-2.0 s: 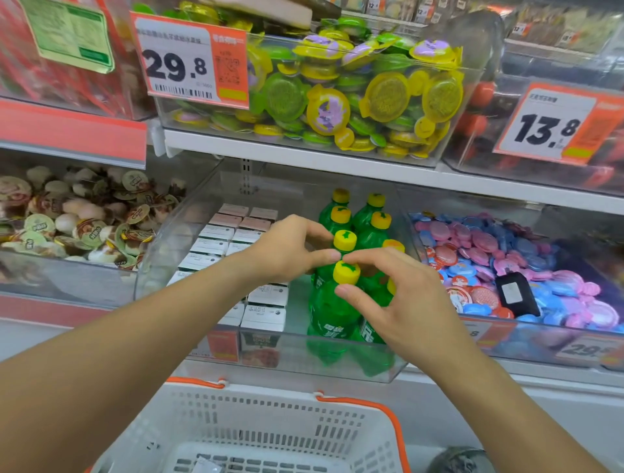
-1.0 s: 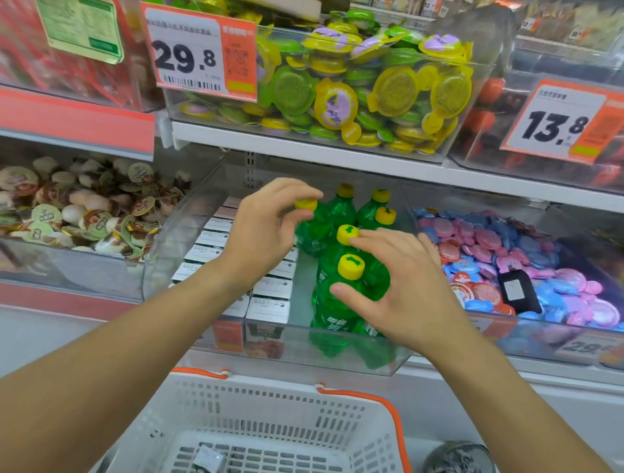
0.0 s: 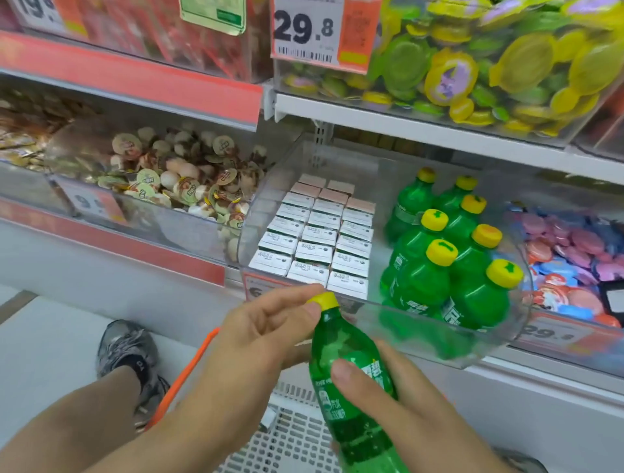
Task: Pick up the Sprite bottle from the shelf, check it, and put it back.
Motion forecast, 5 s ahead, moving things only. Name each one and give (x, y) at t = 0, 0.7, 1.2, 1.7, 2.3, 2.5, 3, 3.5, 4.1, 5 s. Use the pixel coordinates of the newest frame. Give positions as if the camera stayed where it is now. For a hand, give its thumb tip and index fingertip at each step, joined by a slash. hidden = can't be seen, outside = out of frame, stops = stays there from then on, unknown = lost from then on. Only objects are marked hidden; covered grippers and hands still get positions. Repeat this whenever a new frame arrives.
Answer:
green Sprite bottle with yellow cap: (355, 390) (347, 391) (338, 384) (332, 389) (338, 383) (333, 389) (343, 366) (345, 363) (340, 363) (345, 328)
left hand: (330, 315)/(329, 291) (321, 315)/(344, 289) (307, 299)/(328, 272) (304, 298)/(321, 271) (320, 304)/(330, 268) (315, 305)/(335, 275) (344, 326)/(352, 275) (361, 375)/(375, 327) (299, 280)/(316, 268) (348, 334)/(344, 289)
right hand: (348, 364)/(334, 334) (295, 403)/(298, 363) (325, 351)/(314, 325) (332, 392)/(283, 343) (311, 387)/(302, 351) (342, 393)/(307, 334) (328, 413)/(329, 319) (327, 411)/(343, 333) (350, 379)/(339, 327) (353, 367)/(363, 303)

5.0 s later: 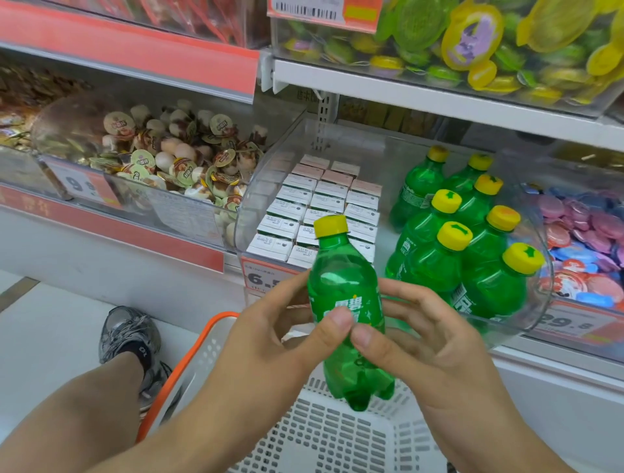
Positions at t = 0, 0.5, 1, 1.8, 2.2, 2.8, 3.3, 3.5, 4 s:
green Sprite bottle with yellow cap: (349, 317) (356, 326) (349, 323) (329, 326) (339, 323) (346, 265) (387, 168) (404, 167) (429, 190)
left hand: (351, 324)/(347, 275) (363, 314)/(364, 285) (342, 316)/(358, 291) (307, 293)/(330, 289) (321, 291)/(323, 275) (359, 268)/(341, 223) (410, 183)/(377, 145) (429, 176)/(398, 146) (442, 199)/(426, 177)
right hand: (357, 360)/(368, 290) (381, 336)/(377, 323) (375, 350)/(379, 297) (358, 386)/(352, 311) (351, 400)/(359, 307) (386, 350)/(391, 271) (438, 241)/(443, 179) (433, 236)/(438, 190) (433, 234)/(433, 194)

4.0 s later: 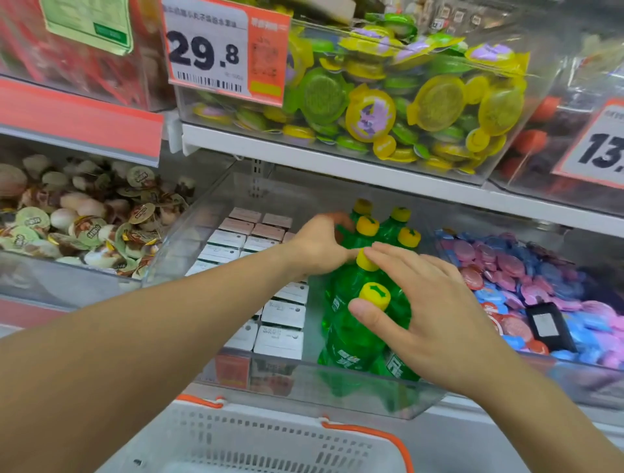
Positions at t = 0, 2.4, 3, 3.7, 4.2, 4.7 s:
green Sprite bottle with yellow cap: (357, 242) (345, 259) stops
green Sprite bottle with yellow cap: (355, 219) (292, 435) (225, 472) (231, 458) outside outside
left hand: (368, 252)/(353, 230) (240, 350)/(260, 312) (203, 364)/(239, 339) (190, 342)/(236, 319) (201, 361)/(251, 334) (222, 371)/(269, 343)

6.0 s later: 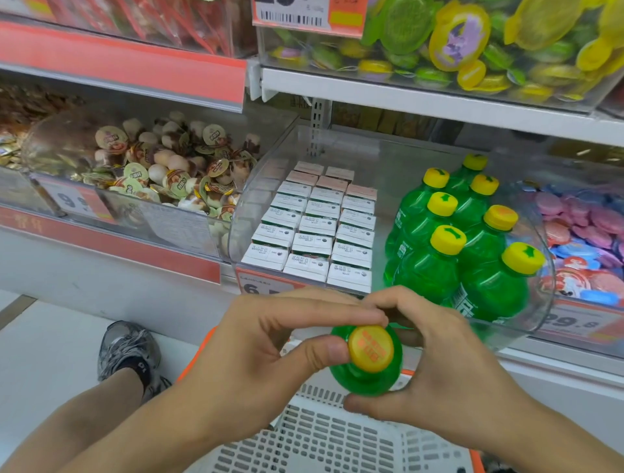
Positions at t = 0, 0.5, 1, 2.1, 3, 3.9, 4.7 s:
green Sprite bottle with yellow cap: (367, 360) (367, 346) (346, 322) (357, 314) (332, 305) (357, 369) (366, 346)
left hand: (358, 331)/(374, 305) (359, 325)/(373, 278) (315, 275)/(319, 252) (338, 312)/(320, 255) (318, 281)/(330, 260) (364, 341)/(361, 319) (368, 377)/(345, 306)
right hand: (341, 404)/(352, 317) (342, 396)/(352, 312) (367, 329)/(355, 271) (369, 318)/(367, 285) (338, 356)/(346, 311) (411, 386)/(373, 296) (396, 374)/(377, 292)

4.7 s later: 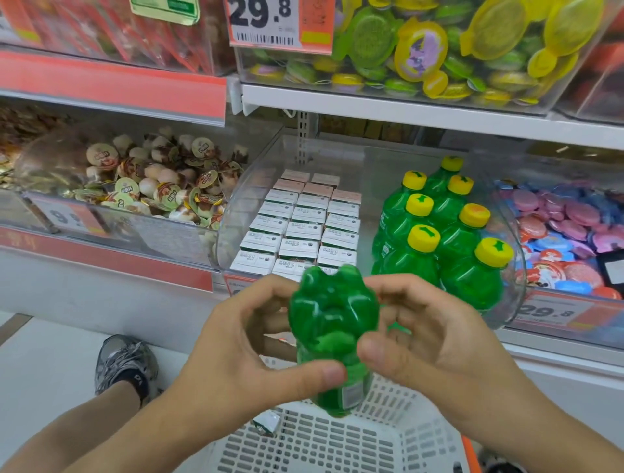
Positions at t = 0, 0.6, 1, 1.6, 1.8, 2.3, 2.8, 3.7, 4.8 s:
green Sprite bottle with yellow cap: (334, 336) (348, 287) (361, 195) (362, 161) (379, 163) (396, 182) stops
green Sprite bottle with yellow cap: (471, 282) (471, 282) (471, 282) (471, 282) (471, 282) (471, 282) (471, 282) (433, 367) (359, 373)
left hand: (346, 369)/(325, 304) (330, 346)/(322, 255) (368, 233)/(367, 164) (381, 177)/(351, 140) (401, 173)/(370, 150) (388, 170)/(388, 177) (400, 155)/(387, 169) (457, 382)/(432, 284) (388, 381)/(377, 321)
right hand: (364, 362)/(354, 289) (390, 313)/(389, 255) (384, 211)/(399, 136) (394, 200)/(399, 151) (395, 199)/(403, 164) (401, 200)/(406, 171) (488, 239)/(484, 225) (421, 291)/(416, 253) (366, 305)/(358, 288)

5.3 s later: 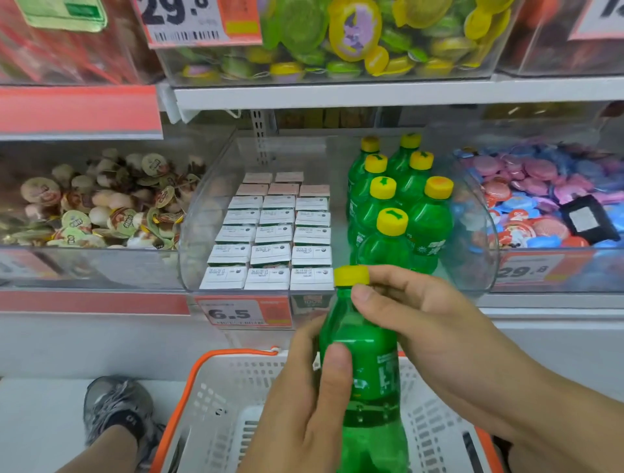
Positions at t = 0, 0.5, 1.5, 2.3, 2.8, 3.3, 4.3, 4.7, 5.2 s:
green Sprite bottle with yellow cap: (363, 375) (353, 356) (331, 361) (320, 335) (303, 322) (302, 321) (316, 313) (310, 319) (361, 356)
right hand: (340, 296)/(336, 285) (375, 321)/(345, 276) (342, 325)/(314, 354) (340, 346)/(326, 336) (323, 336)/(293, 324) (324, 312)/(283, 313) (322, 359)/(334, 279) (353, 326)/(337, 307) (425, 326)/(386, 273)

